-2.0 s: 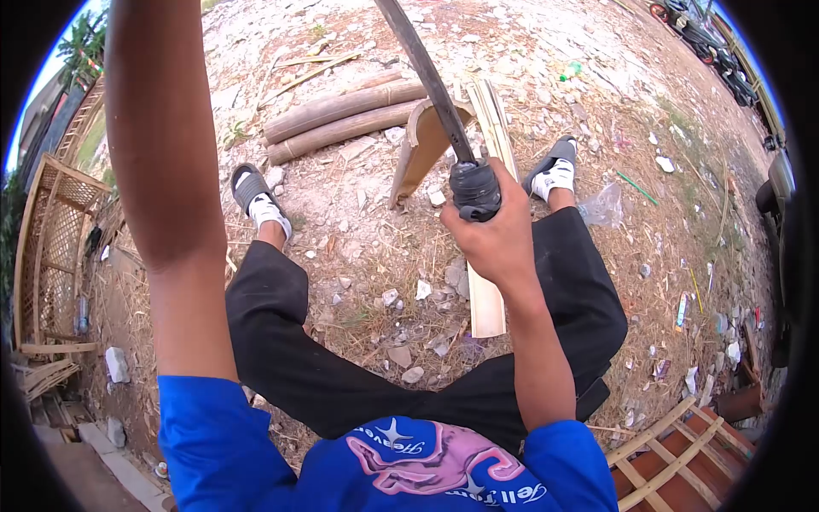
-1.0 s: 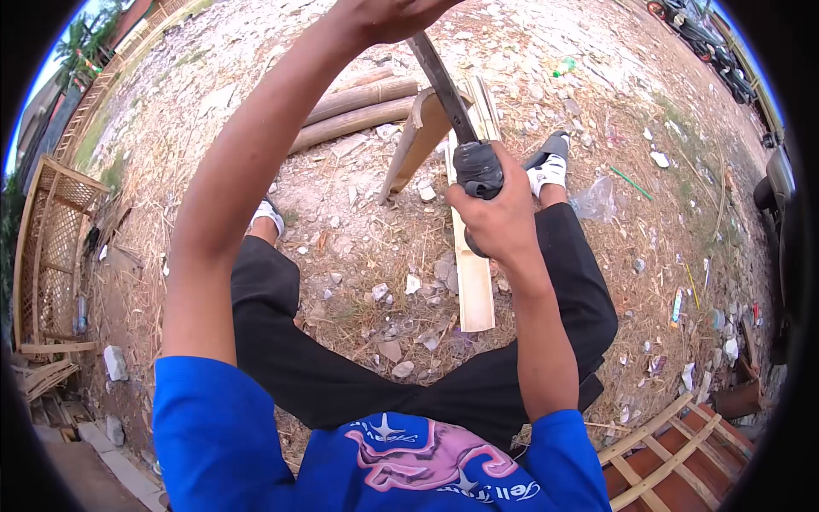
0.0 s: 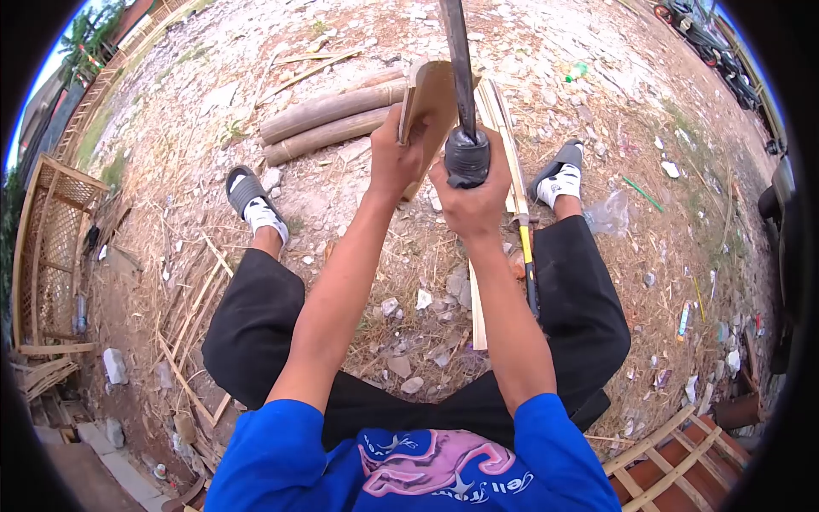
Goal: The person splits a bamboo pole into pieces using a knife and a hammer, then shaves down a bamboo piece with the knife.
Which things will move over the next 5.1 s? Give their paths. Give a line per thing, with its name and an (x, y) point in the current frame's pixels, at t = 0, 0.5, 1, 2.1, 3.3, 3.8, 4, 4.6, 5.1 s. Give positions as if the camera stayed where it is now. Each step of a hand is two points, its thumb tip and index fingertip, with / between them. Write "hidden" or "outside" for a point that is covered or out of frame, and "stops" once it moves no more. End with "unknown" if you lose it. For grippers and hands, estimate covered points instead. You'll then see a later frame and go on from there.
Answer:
machete knife with black taped handle: (465, 96) (467, 100) (463, 104) (468, 112) (478, 137) (483, 142) (485, 143) (491, 149) (585, 77)
half-round bamboo section: (431, 118) (437, 117) (438, 119) (439, 120) (432, 149) (435, 148) (436, 148) (438, 147) (437, 90)
left hand: (427, 118)/(420, 108) (429, 124)/(424, 113) (434, 129)/(427, 114) (433, 129)/(426, 115) outside unknown
right hand: (434, 162)/(455, 137) (432, 169)/(456, 150) (428, 169)/(452, 156) (434, 183)/(455, 163) (470, 223)/(486, 206) unknown

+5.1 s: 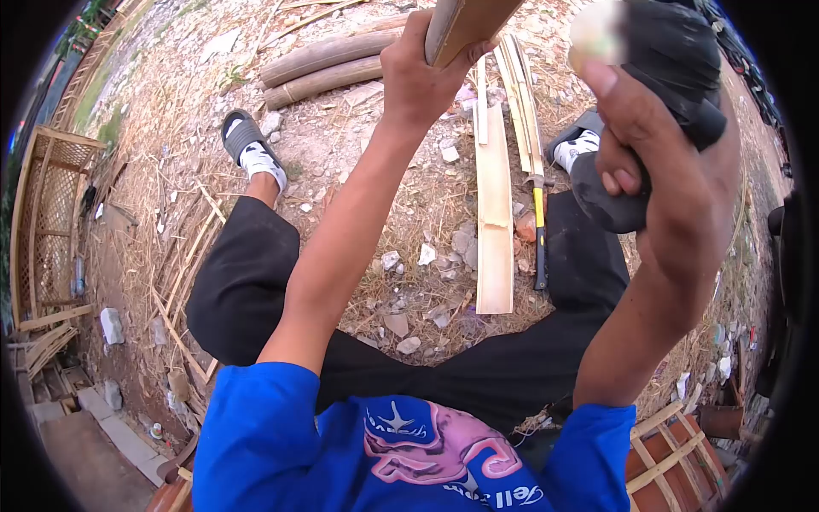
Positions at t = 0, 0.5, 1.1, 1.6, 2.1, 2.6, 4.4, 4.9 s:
machete knife with black taped handle: (659, 32) (537, 44) (515, 58) (506, 14) (501, 18) (500, 34) hidden (483, 68)
half-round bamboo section: (463, 26) (472, 62) (455, 71) (455, 31) (455, 57) (452, 59) hidden (426, 86)
left hand: (489, 74)/(441, 25) (462, 117)/(450, 99) (436, 144)/(387, 87) (453, 72)/(440, 54) (444, 135)/(410, 85) (445, 116)/(443, 91) unknown
right hand: (555, 85)/(558, 69) (516, 137)/(529, 119) (494, 137)/(507, 120) (489, 102)/(505, 85) (489, 94)/(500, 80) (485, 121)/(492, 98) unknown

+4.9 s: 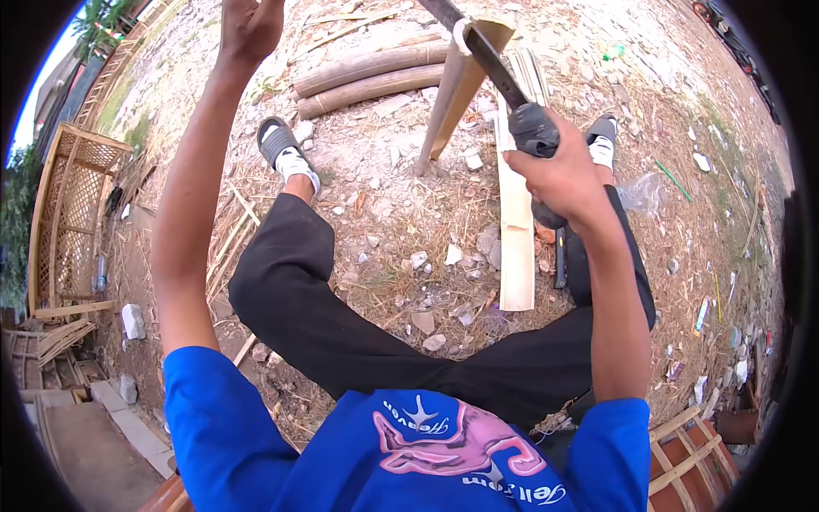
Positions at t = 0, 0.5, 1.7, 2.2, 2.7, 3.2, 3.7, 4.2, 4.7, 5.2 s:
machete knife with black taped handle: (500, 77) (466, 40) (462, 48) (457, 67) (448, 75) (461, 77) (482, 86) (405, 48) (356, 37) (345, 61)
half-round bamboo section: (456, 92) (445, 75) (431, 76) (439, 68) (462, 63) (442, 71) (460, 85) (438, 70) (404, 74) (391, 84)
claw hammer with yellow and black handle: (561, 228) (561, 228) (561, 228) (561, 228) (561, 228) (561, 228) (561, 228) (561, 228) (559, 214) (607, 113)
left hand: outside (347, 140)/(346, 131) (453, 76)/(444, 63) (453, 96)/(434, 77) (452, 94)/(440, 81) (458, 99)/(438, 87) (473, 125)/(442, 86) (403, 132)/(377, 94) (324, 111)/(315, 109) (310, 145)/(301, 128)
right hand: (517, 151)/(524, 135) (469, 110)/(481, 99) (475, 115)/(470, 94) (451, 138)/(458, 121) (413, 131)/(432, 119) (450, 147)/(455, 134) (465, 160)/(477, 152) (388, 100)/(396, 94) (551, 255)/(567, 239) (594, 150)/(588, 152)

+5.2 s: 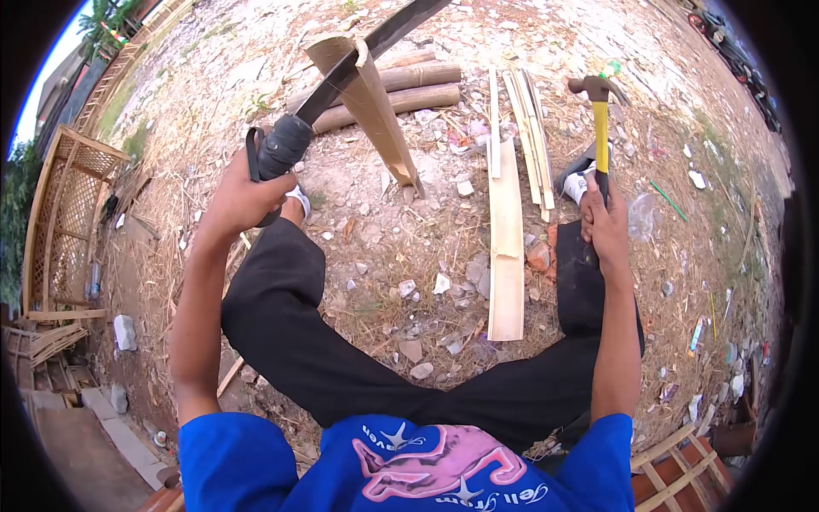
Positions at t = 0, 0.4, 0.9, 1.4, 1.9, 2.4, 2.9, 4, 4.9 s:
machete knife with black taped handle: (328, 91) (330, 90) (346, 91) (377, 101) (368, 101) (372, 101) (373, 100) (372, 94) (384, 97)
half-round bamboo section: (375, 115) (367, 116) (376, 112) (393, 117) (386, 116) (388, 115) (387, 113) (386, 108) (396, 109)
claw hammer with yellow and black handle: (601, 143) outside outside outside (540, 67) (528, 66) (523, 130) (514, 105) (506, 74)
left hand: (291, 180)/(284, 160) (287, 190)/(281, 161) (302, 183)/(296, 146) (323, 189)/(317, 149) (318, 184)/(300, 143) (326, 180)/(305, 149) (333, 181)/(313, 148) (334, 173)/(316, 147) (346, 172)/(328, 149)
right hand: (586, 182)/(581, 183) (555, 44)/(558, 60) outside/(571, 20) (633, 48)/(625, 71) (568, 109)/(579, 115) (559, 96)/(577, 111) (555, 155)/(565, 164) (534, 140)/(547, 146) (533, 111)/(544, 119)

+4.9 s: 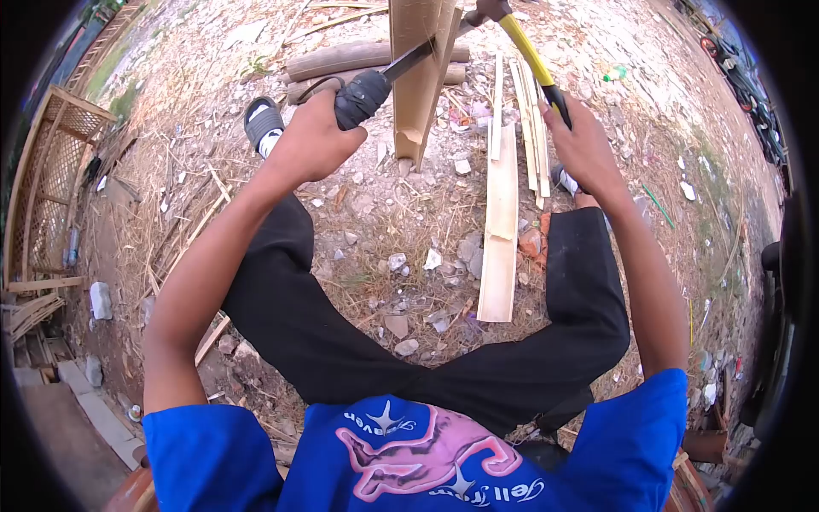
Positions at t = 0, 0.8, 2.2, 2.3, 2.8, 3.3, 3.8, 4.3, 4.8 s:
machete knife with black taped handle: (408, 60) (406, 64) (403, 73) (416, 78) (411, 75) (411, 79) (443, 112) (431, 106) (375, 118)
half-round bamboo section: (420, 74) (418, 74) (414, 70) (430, 76) (423, 75) (423, 75) (466, 93) (451, 83) (378, 90)
claw hammer with yellow and black handle: (532, 59) (623, 23) (539, 81) (581, 43) (574, 62) (544, 84) (521, 92) (518, 96) (508, 124)
left hand: (359, 131)/(340, 107) (359, 132)/(339, 105) (357, 138)/(344, 112) (366, 140)/(355, 115) (365, 136)/(353, 116) (366, 140)/(353, 120) (387, 161)/(373, 135) (378, 163)/(363, 143) (343, 187)/(326, 170)
right hand: (557, 97)/(564, 108) (602, 39)/(601, 62) (549, 115)/(554, 125) (579, 72)/(582, 94) (576, 96)/(580, 114) (550, 117)/(558, 129) (527, 117)/(532, 129) (529, 132)/(539, 139) (519, 157)/(530, 168)

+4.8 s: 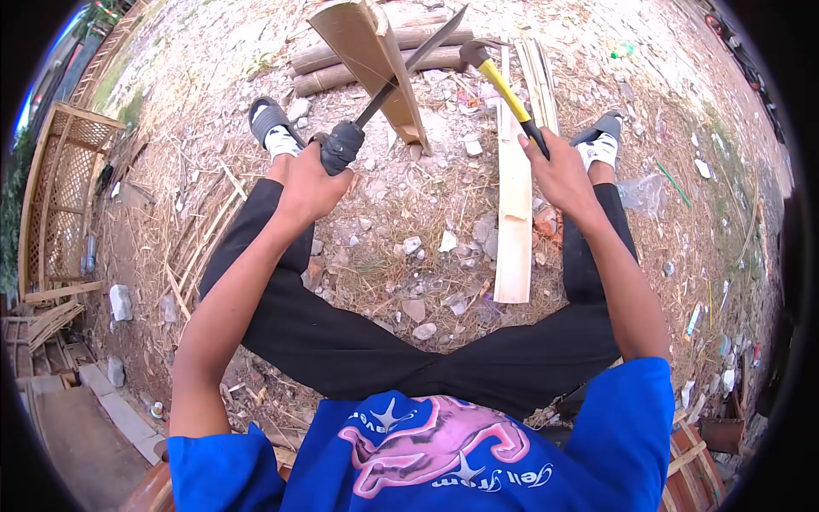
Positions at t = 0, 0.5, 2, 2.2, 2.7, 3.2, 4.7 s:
machete knife with black taped handle: (377, 101) (381, 99) (389, 97) (407, 101) (406, 99) (417, 97) (413, 104)
half-round bamboo section: (379, 74) (386, 74) (396, 84) (414, 81) (410, 71) (429, 62) (417, 88)
claw hammer with yellow and black handle: (512, 100) (496, 108) (492, 99) (524, 61) (516, 33) (497, 91) hidden
left hand: (350, 170)/(334, 156) (356, 165)/(338, 153) (366, 166)/(351, 154) (380, 166)/(364, 153) (381, 166)/(366, 152) (394, 161)/(378, 143) (395, 166)/(380, 157)
right hand: (525, 131)/(538, 143) (513, 133)/(527, 140) (511, 123)/(524, 132) (527, 100)/(541, 112) (518, 65)/(536, 81) (512, 123)/(525, 136) (550, 3)/(542, 23)

